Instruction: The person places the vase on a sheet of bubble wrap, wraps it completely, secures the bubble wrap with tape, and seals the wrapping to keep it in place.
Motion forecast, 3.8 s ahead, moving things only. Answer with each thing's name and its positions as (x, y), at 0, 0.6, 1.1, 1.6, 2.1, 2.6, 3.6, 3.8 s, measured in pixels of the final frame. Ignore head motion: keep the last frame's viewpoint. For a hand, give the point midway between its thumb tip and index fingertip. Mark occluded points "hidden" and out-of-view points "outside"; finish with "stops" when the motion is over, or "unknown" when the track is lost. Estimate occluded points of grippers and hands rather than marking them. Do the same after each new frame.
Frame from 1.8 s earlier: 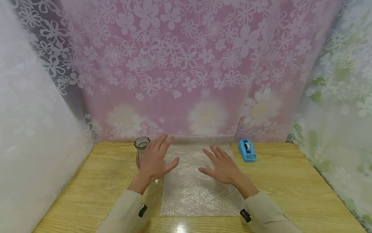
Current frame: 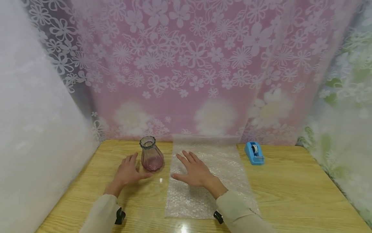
purple glass vase: (151, 155) (151, 155) (152, 154) (153, 154) (153, 155) (152, 153) (170, 141) (172, 141)
left hand: (149, 163) (155, 165) (157, 162) (158, 163) (157, 163) (155, 163) (173, 151) (175, 151)

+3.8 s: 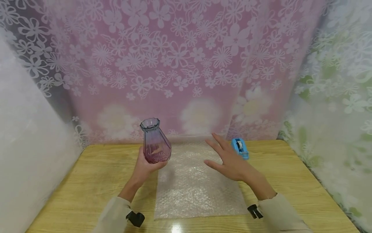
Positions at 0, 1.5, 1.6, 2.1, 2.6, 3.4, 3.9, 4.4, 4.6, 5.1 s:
purple glass vase: (155, 142) (183, 154) (185, 157) (193, 164) (196, 168) (201, 174) (202, 174) (202, 181) (203, 185) (202, 195)
left hand: (163, 152) (181, 162) (181, 163) (185, 166) (189, 169) (195, 174) (195, 175) (196, 181) (198, 186) (201, 197)
right hand: (209, 150) (213, 149) (211, 151) (199, 163) (196, 172) (198, 172) (202, 173) (203, 181) (203, 186) (202, 196)

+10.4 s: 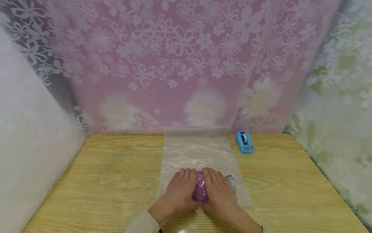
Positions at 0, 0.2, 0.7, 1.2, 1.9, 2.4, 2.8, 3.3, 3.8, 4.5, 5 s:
right hand: (206, 185) (206, 186) (203, 183) (203, 183) (205, 187) (204, 188) (204, 188) (203, 185) (204, 187) (206, 192) (207, 191)

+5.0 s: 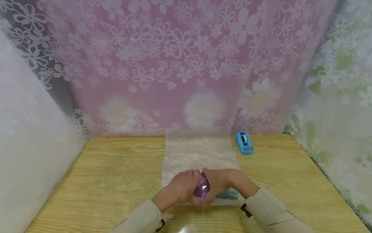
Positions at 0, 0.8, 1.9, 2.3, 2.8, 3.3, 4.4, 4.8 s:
right hand: (207, 193) (211, 189) (204, 184) (203, 185) (204, 184) (205, 187) (204, 197) (205, 190)

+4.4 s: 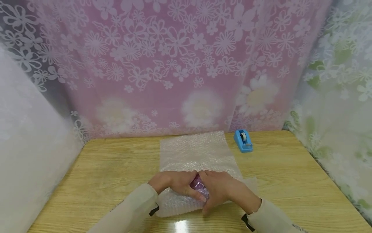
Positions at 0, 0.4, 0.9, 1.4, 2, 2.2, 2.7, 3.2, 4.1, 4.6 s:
left hand: (207, 189) (205, 189) (201, 188) (202, 186) (201, 176) (202, 185) (198, 182) (198, 182) (199, 191) (199, 194)
right hand: (204, 196) (204, 189) (206, 191) (209, 185) (208, 186) (205, 186) (204, 185) (203, 184) (203, 190) (204, 194)

